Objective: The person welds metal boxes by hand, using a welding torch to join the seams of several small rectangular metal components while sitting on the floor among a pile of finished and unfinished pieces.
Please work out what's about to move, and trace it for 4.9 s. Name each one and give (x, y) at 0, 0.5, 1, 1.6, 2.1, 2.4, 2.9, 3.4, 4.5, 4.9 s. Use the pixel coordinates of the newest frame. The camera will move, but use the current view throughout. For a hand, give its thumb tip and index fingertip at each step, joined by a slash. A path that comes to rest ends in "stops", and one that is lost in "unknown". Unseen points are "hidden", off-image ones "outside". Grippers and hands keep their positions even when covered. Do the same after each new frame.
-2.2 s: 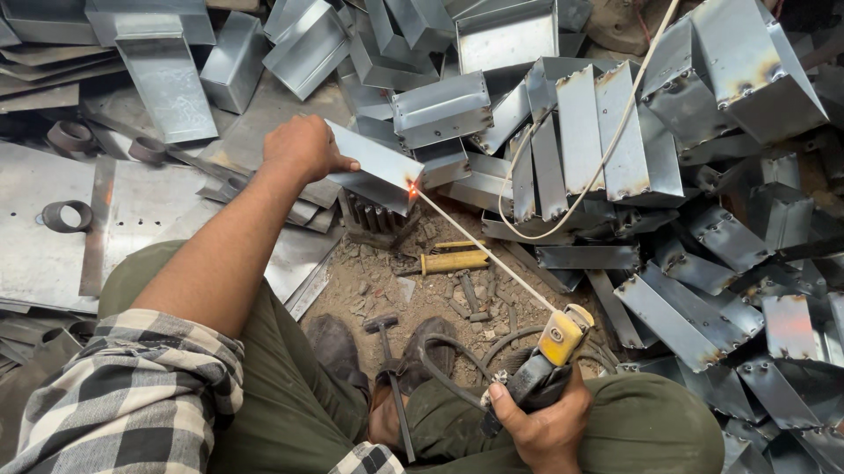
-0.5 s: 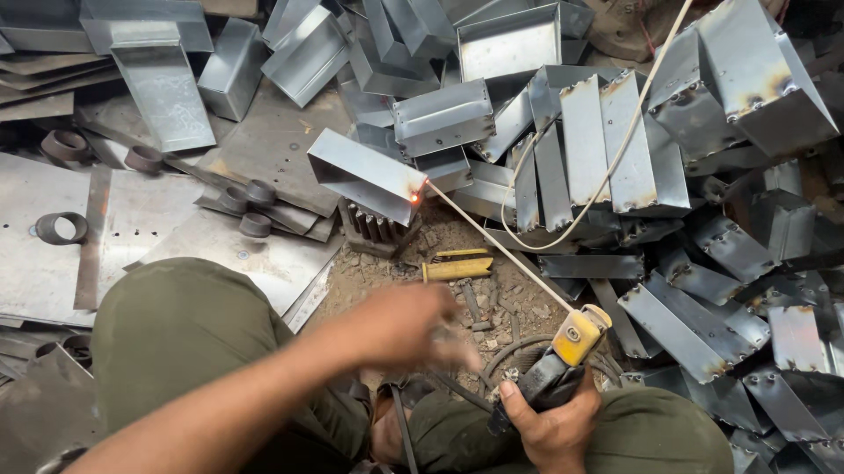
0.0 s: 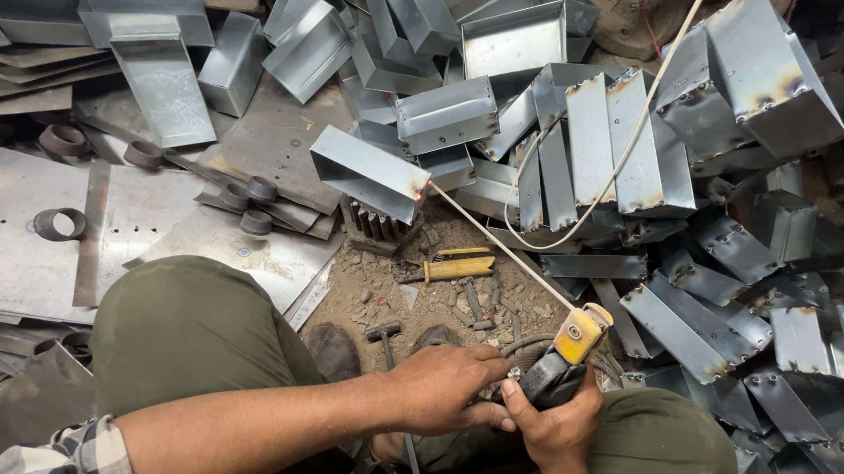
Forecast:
yellow and black welding electrode holder with rod: (563, 363) (560, 362) (567, 361) (565, 356) (573, 371) (582, 376) (572, 370) (571, 368) (570, 356) (570, 356)
left hand: (509, 434)/(501, 379) (508, 436)/(503, 386) (506, 431)/(504, 374) (511, 433)/(499, 384) (513, 454)/(495, 403) (511, 449)/(495, 402) (513, 454)/(493, 408) (510, 446)/(496, 404) (512, 433)/(497, 388) (513, 434)/(495, 390)
right hand: (511, 383)/(544, 360) (506, 382)/(536, 358) (516, 379)/(556, 351) (515, 378)/(545, 352) (521, 400)/(547, 364) (524, 397)/(548, 369) (521, 399)/(549, 355) (520, 398)/(550, 362) (518, 381)/(548, 359) (517, 381)/(547, 358)

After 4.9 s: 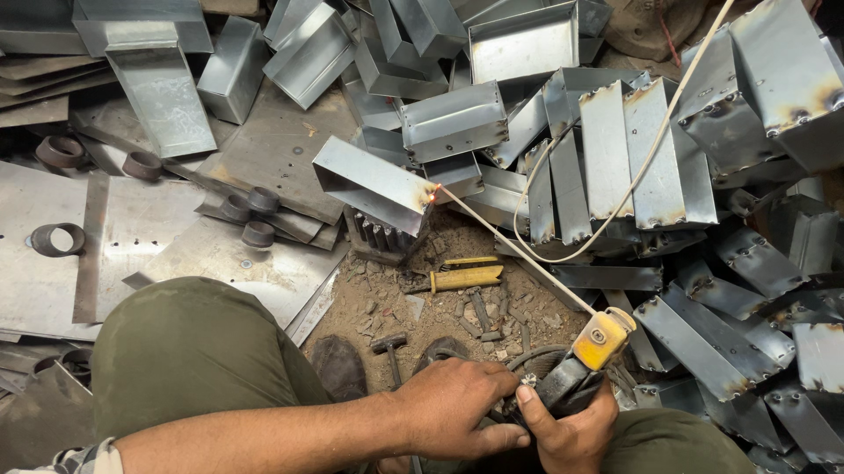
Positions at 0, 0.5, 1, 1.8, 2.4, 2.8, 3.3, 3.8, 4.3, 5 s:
small rectangular sheet-metal box: (373, 186) (373, 186) (373, 186) (373, 186) (373, 186) (380, 188) (387, 201) (394, 192) (389, 184) (384, 184)
yellow and black welding electrode holder with rod: (580, 366) (588, 370) (584, 368) (582, 365) (600, 373) (598, 366) (601, 365) (592, 364) (578, 363) (574, 359)
left hand: (522, 447)/(504, 401) (519, 443)/(513, 398) (518, 448)/(511, 394) (518, 443)/(508, 397) (342, 183)/(347, 190) (368, 174)/(372, 178) (403, 189)/(401, 183) (389, 210)/(416, 172) (417, 227)/(435, 178) (514, 441)/(492, 410)
right hand: (526, 392)/(556, 367) (530, 388)/(558, 364) (528, 393)/(561, 362) (526, 388)/(550, 361) (542, 389)/(578, 366) (540, 380)/(573, 360) (541, 379)/(574, 365) (535, 380)/(566, 362) (524, 381)/(557, 363) (521, 377)/(557, 357)

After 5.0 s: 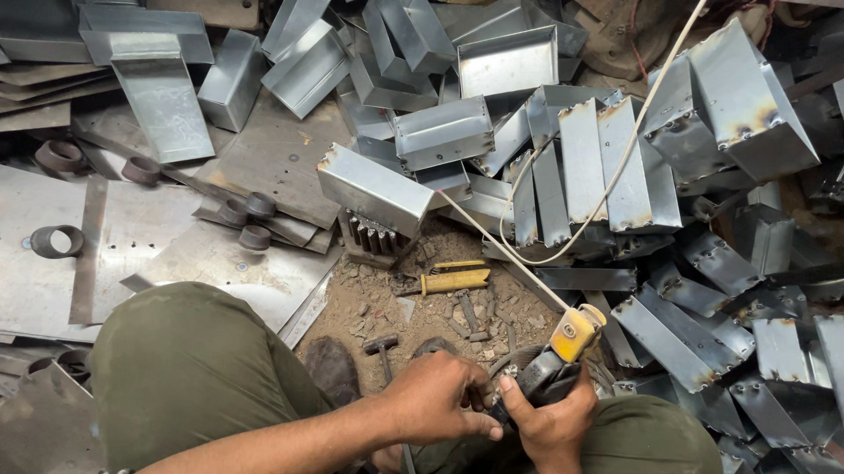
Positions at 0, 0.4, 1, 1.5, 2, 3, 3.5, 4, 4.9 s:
left hand: (498, 441)/(478, 412) (495, 441)/(476, 409) (494, 439)/(475, 409) (493, 437)/(476, 408) (493, 439)/(479, 406) (493, 446)/(475, 412) (492, 451)/(471, 416) (493, 450)/(479, 414) (492, 461)/(475, 429)
right hand: (506, 379)/(541, 359) (501, 379)/(535, 359) (503, 379)/(536, 357) (501, 377)/(535, 357) (502, 380)/(534, 363) (506, 387)/(540, 365) (503, 390)/(537, 368) (504, 392)/(534, 366) (508, 404)/(532, 371)

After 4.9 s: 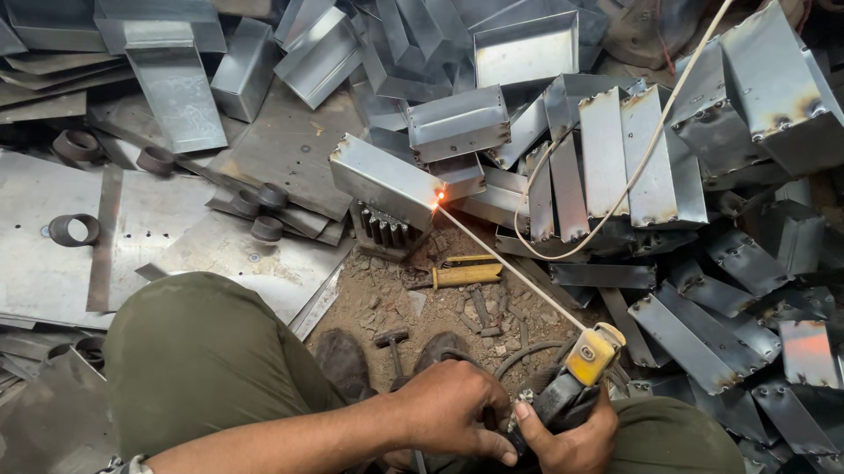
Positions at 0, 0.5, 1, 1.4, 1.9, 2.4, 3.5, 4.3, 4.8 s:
yellow and black welding electrode holder with rod: (574, 381) (575, 378) (585, 385) (584, 385) (578, 384) (579, 383) (575, 382) (594, 381) (594, 378)
left hand: (508, 465)/(490, 430) (507, 458)/(493, 429) (510, 464)/(492, 430) (510, 463)/(491, 431) (509, 466)/(492, 435) (508, 464)/(494, 435) (507, 465)/(490, 435) (412, 366)/(418, 336) (384, 202)/(407, 165)
right hand: (524, 407)/(549, 374) (526, 404)/(552, 374) (534, 405)/(563, 376) (533, 406)/(560, 377) (531, 412)/(554, 379) (527, 411)/(558, 375) (528, 411)/(554, 375) (538, 399)/(580, 368) (538, 395)/(573, 371)

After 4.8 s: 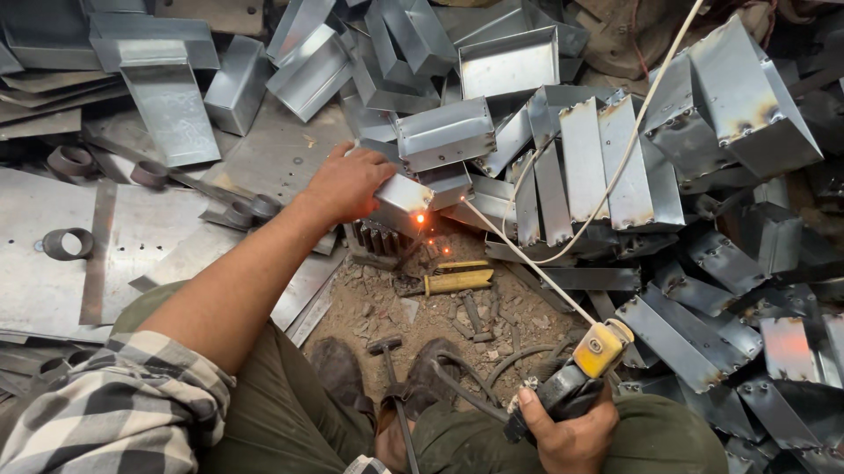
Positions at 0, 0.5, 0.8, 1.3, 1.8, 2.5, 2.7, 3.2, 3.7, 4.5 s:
yellow and black welding electrode holder with rod: (580, 374) (582, 377) (575, 376) (574, 376) (556, 368) (546, 371) (547, 371) (545, 371) (545, 373) (565, 368)
left hand: (374, 208)/(395, 172) (359, 206)/(363, 208) (379, 174)/(396, 172) (368, 173)/(367, 177) (362, 189)/(358, 194) (357, 251)/(371, 185) (333, 236)/(370, 187) (325, 236)/(372, 188) (337, 243)/(371, 191) (323, 235)/(366, 188)
right hand: (527, 393)/(560, 368) (528, 396)/(559, 369) (524, 397)/(556, 370) (521, 396)/(559, 369) (508, 391)/(542, 365) (499, 396)/(528, 369) (500, 397)/(528, 369) (497, 398)/(525, 368) (498, 398)/(529, 364) (511, 391)/(548, 358)

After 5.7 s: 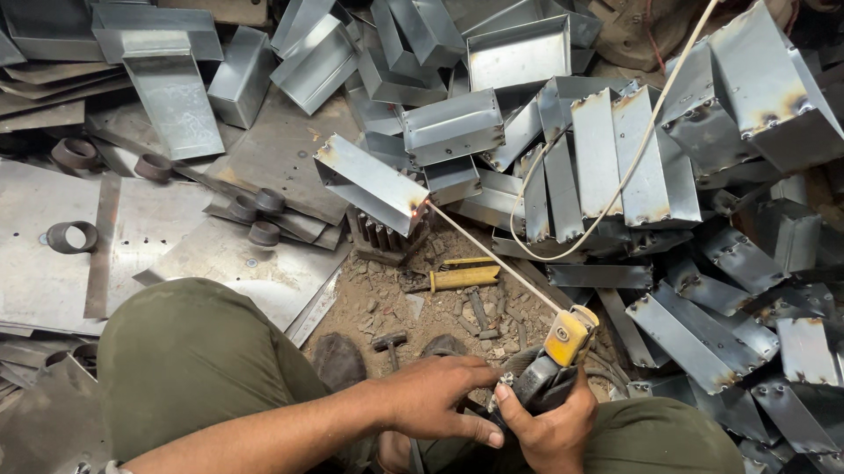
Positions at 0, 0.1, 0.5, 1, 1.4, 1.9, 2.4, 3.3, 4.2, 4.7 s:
left hand: (494, 447)/(501, 374) (494, 448)/(500, 377) (493, 448)/(495, 381) (494, 451)/(493, 387) (495, 447)/(496, 389) (494, 449)/(491, 396) (497, 439)/(502, 395) (501, 444)/(494, 392) (500, 445)/(494, 396) (499, 443)/(501, 396)

